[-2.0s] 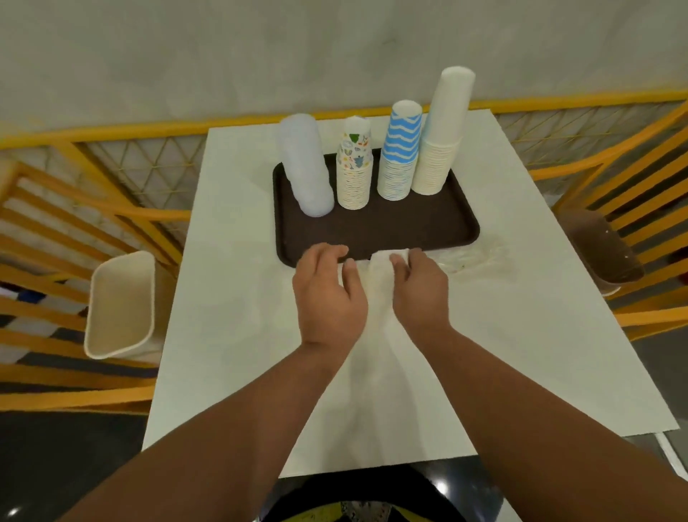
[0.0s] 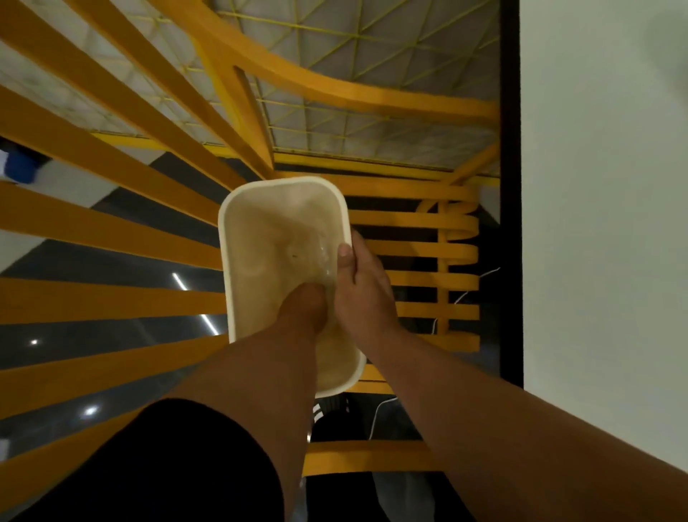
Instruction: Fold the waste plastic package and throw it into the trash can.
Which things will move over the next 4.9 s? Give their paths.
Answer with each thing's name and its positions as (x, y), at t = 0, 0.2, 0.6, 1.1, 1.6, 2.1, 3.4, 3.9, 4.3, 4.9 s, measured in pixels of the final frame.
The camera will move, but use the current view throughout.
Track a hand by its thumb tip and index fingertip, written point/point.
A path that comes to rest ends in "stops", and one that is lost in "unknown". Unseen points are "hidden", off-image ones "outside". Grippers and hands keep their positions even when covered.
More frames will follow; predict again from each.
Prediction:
right hand: (348, 245)/(350, 223) (345, 238)/(348, 220) (476, 223)/(447, 200) outside outside outside outside outside outside outside

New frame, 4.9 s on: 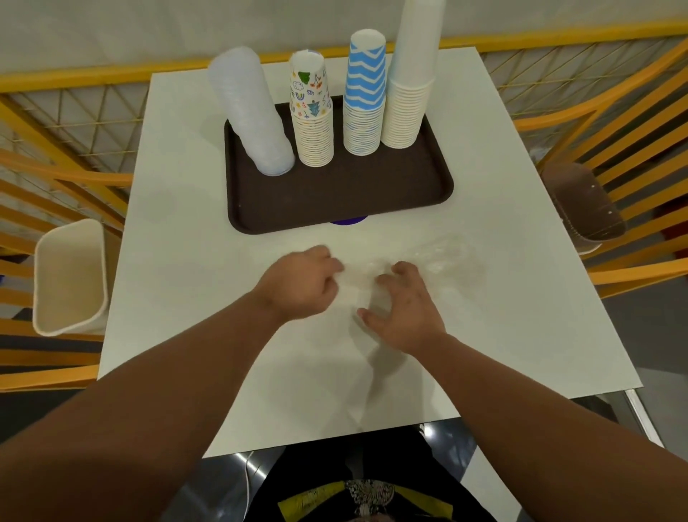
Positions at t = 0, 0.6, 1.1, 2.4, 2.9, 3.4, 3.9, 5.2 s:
long clear plastic sleeve: (406, 264) (427, 260) (433, 266) (434, 250) (318, 213) (179, 219) (156, 188) (111, 292)
left hand: (335, 272)/(344, 261) (405, 271)/(406, 264) (396, 294)/(421, 283) (424, 242)/(413, 241) (321, 217)/(330, 218) (151, 194)/(189, 210) (133, 175)/(164, 192) (106, 290)/(112, 296)
right hand: (359, 306)/(376, 277) (417, 277)/(430, 273) (429, 299)/(423, 272) (439, 254)/(451, 264) (319, 202)/(311, 213) (201, 180)/(193, 209) (162, 186)/(150, 199) (87, 241)/(106, 238)

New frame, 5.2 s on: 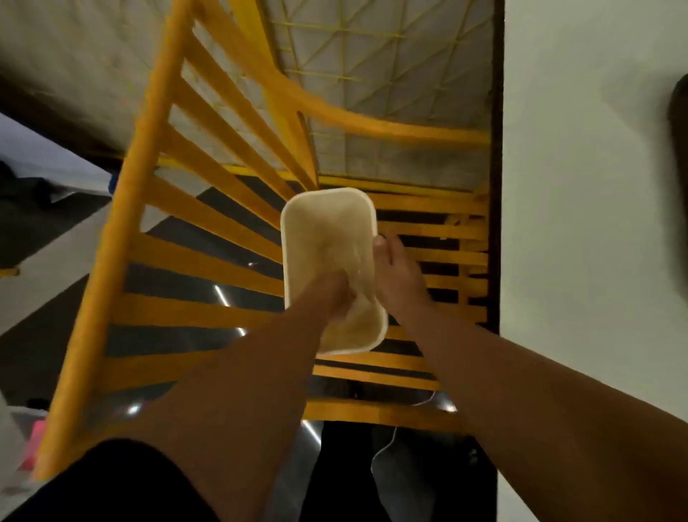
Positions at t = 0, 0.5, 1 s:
long clear plastic sleeve: (351, 291) (353, 299) (355, 308)

